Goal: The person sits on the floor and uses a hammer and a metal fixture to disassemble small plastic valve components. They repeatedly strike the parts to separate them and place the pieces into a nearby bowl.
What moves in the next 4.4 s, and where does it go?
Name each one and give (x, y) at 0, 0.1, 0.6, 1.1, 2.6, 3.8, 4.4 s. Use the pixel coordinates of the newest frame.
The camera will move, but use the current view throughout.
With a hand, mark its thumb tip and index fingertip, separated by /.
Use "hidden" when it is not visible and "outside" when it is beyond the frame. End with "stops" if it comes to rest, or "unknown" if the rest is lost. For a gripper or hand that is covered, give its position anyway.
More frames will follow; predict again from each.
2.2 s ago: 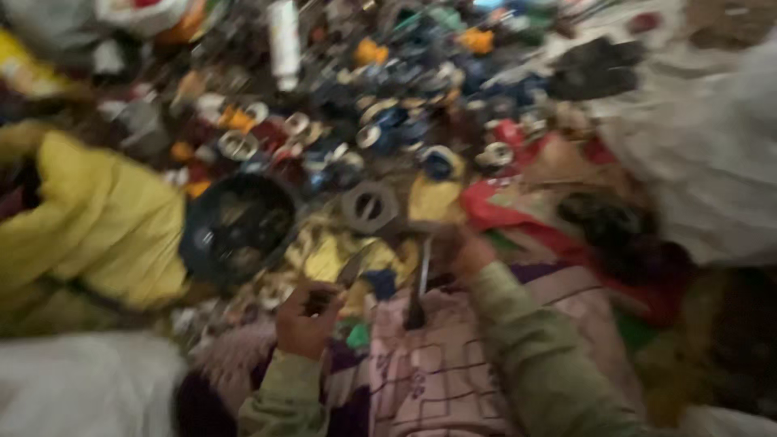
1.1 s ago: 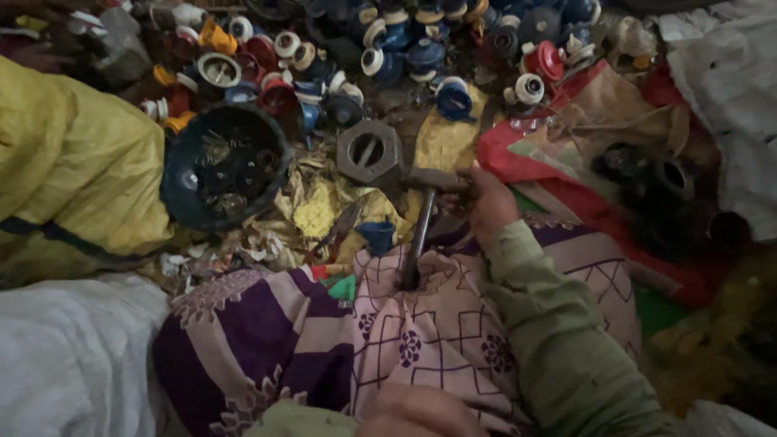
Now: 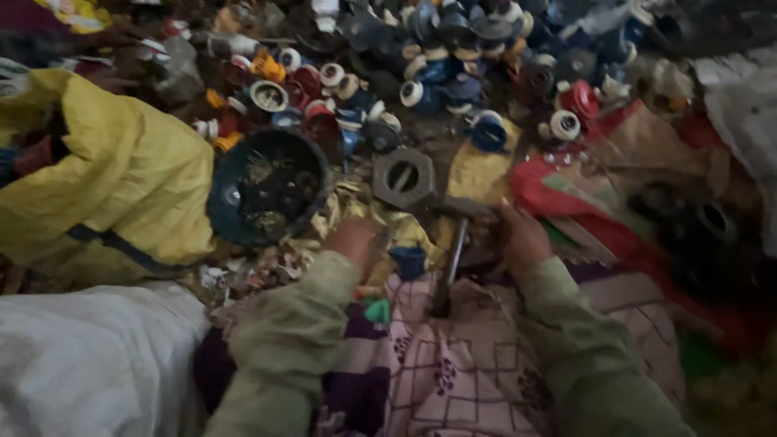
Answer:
metal hammer with dark handle: (458, 243) (458, 243) (446, 249) (451, 244) (412, 186) (451, 272) (469, 248)
small blue plastic valve piece: (408, 260) (408, 260) (394, 249) (374, 211) (370, 216) hidden hidden
left hand: (380, 256)/(370, 240) (385, 256)/(381, 245) (393, 256)/(388, 246) (374, 222)/(360, 212) (368, 230)/(365, 215) (279, 220)/(279, 223) (325, 233)/(329, 224)
right hand: (509, 201)/(491, 205) (503, 202)/(489, 208) (454, 232)/(463, 237) (445, 229)/(458, 240) (421, 216)/(432, 193) (441, 224)/(442, 218) (476, 206)/(483, 194)

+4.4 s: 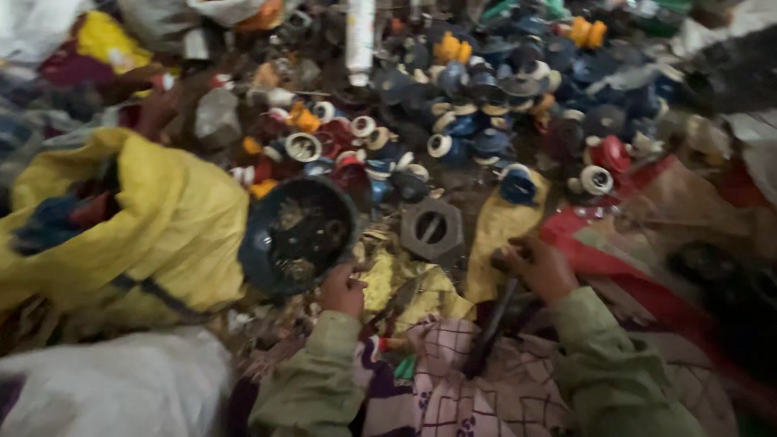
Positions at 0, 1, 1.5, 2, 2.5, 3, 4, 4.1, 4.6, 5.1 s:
left hand: (356, 278)/(361, 269) (414, 288)/(410, 285) (420, 292)/(421, 292) (422, 292)/(423, 289) (443, 268)/(436, 262) (466, 257)/(464, 249) (419, 280)/(421, 281) (418, 278)/(418, 278) (428, 275)/(428, 273) (403, 242)/(394, 237)
right hand: (507, 256)/(514, 243) (498, 247)/(505, 240) (493, 249)/(499, 241) (488, 251)/(497, 243) (489, 243)/(488, 252) (492, 233)/(462, 263) (513, 226)/(486, 244) (510, 227)/(486, 242) (500, 235)/(484, 247) (499, 235)/(483, 247)

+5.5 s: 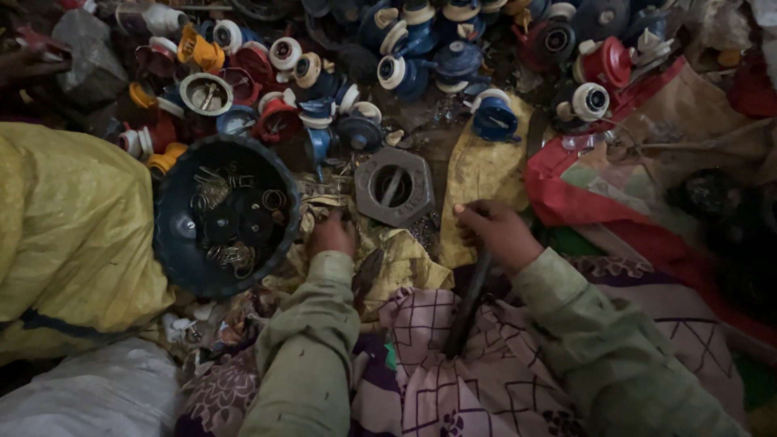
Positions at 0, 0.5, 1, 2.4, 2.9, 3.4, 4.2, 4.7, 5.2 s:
small dark valve insert: hidden (345, 214) (326, 264) (289, 257) (319, 248) (321, 251) (334, 245) (347, 257) (356, 257)
left hand: (350, 224)/(338, 213) (356, 208)/(346, 213) (339, 268)/(332, 256) (283, 242)/(294, 241) (336, 240)/(344, 241) (342, 243)/(337, 234) (349, 249)/(343, 243) (364, 255)/(357, 248) (369, 259)/(364, 249)
right hand: (460, 210)/(459, 218) (457, 212)/(456, 220) (455, 206)/(445, 211) (466, 244)/(469, 230) (481, 198)/(457, 214) (459, 222)/(458, 224) (632, 124)/(626, 113) (616, 113)/(629, 120) (581, 90)/(625, 55)

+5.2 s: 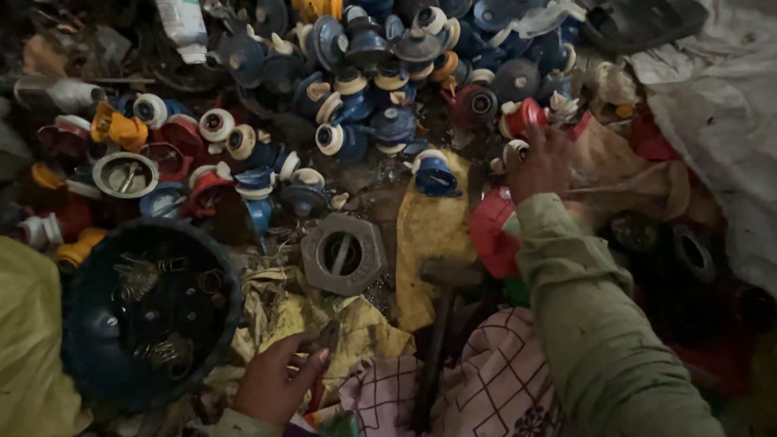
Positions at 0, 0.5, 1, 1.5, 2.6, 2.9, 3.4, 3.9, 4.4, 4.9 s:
metal hammer with dark handle: (442, 316) (442, 316) (442, 316) (442, 316) (448, 311) (440, 313) (443, 310) (451, 308) (455, 291) (455, 293)
dark blue plastic valve with white ring: (511, 157) (512, 160) (514, 128) (465, 238) (333, 317) (329, 314) (330, 311) (315, 279) (337, 275) (342, 278)
left hand: (321, 352)/(315, 338) (322, 355)/(315, 341) (327, 362)/(318, 344) (347, 355)/(333, 331) (346, 347)/(304, 304) (346, 342)/(304, 308) (352, 334)/(315, 313) (341, 307)/(288, 286) (358, 293)/(318, 280) (368, 306)/(342, 296)
right hand: (506, 153)/(538, 123) (504, 169)/(530, 144) (511, 190)/(544, 138) (424, 280)/(450, 232) (405, 356)/(407, 329) (406, 320)/(419, 291) (437, 309)/(434, 303) (431, 301)/(433, 303) (438, 289)/(442, 294) (437, 290)/(437, 300)

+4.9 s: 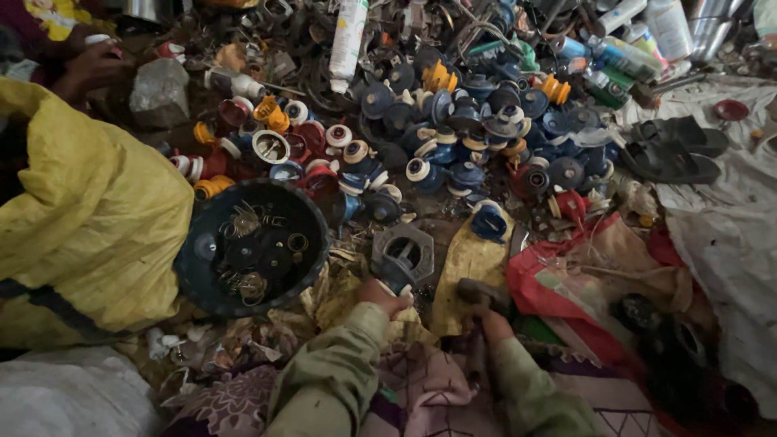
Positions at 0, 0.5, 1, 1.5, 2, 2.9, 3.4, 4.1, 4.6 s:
metal hammer with dark handle: (477, 322) (475, 283) (494, 276) (440, 277) (408, 280) (452, 281) (406, 268) (410, 275) (528, 302)
left hand: (412, 300)/(389, 289) (414, 303)/(394, 303) (413, 301)/(394, 302) (412, 303)/(392, 307) (410, 307)/(391, 310) (403, 303)/(380, 302) (406, 303)/(383, 294) (404, 295)/(385, 287) (406, 301)/(386, 296)
right hand: (471, 305)/(469, 313) (454, 308)/(455, 296) (476, 313)/(473, 327) (441, 308)/(449, 326) (415, 307)/(428, 310) (451, 307)/(455, 326) (426, 303)/(435, 327) (416, 304)/(427, 322) (451, 299)/(451, 308)

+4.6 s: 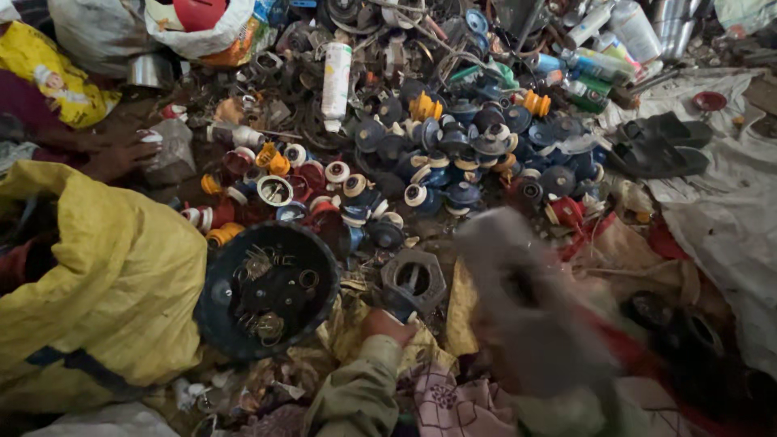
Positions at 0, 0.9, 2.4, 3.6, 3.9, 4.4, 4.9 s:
metal hammer with dark handle: (528, 310) (507, 296) (498, 327) stops
dark blue plastic valve with white ring: (398, 305) (387, 308) hidden hidden hidden (368, 310) (368, 310)
round dark grey plastic cap: hidden hidden (414, 220) (436, 229) (453, 231) (479, 339) (470, 363)
left hand: (415, 324)/(395, 321) (407, 322)/(385, 309) (412, 233)/(408, 222) (431, 231)/(430, 225) (449, 232)/(443, 227) (473, 352)/(465, 339) (472, 370)/(452, 381)
right hand: (453, 315)/(455, 324) (504, 333)/(500, 349) (464, 326)/(463, 332) (464, 332)/(462, 335) (473, 306)/(463, 311) (481, 297)/(449, 311) (461, 323)/(450, 322)

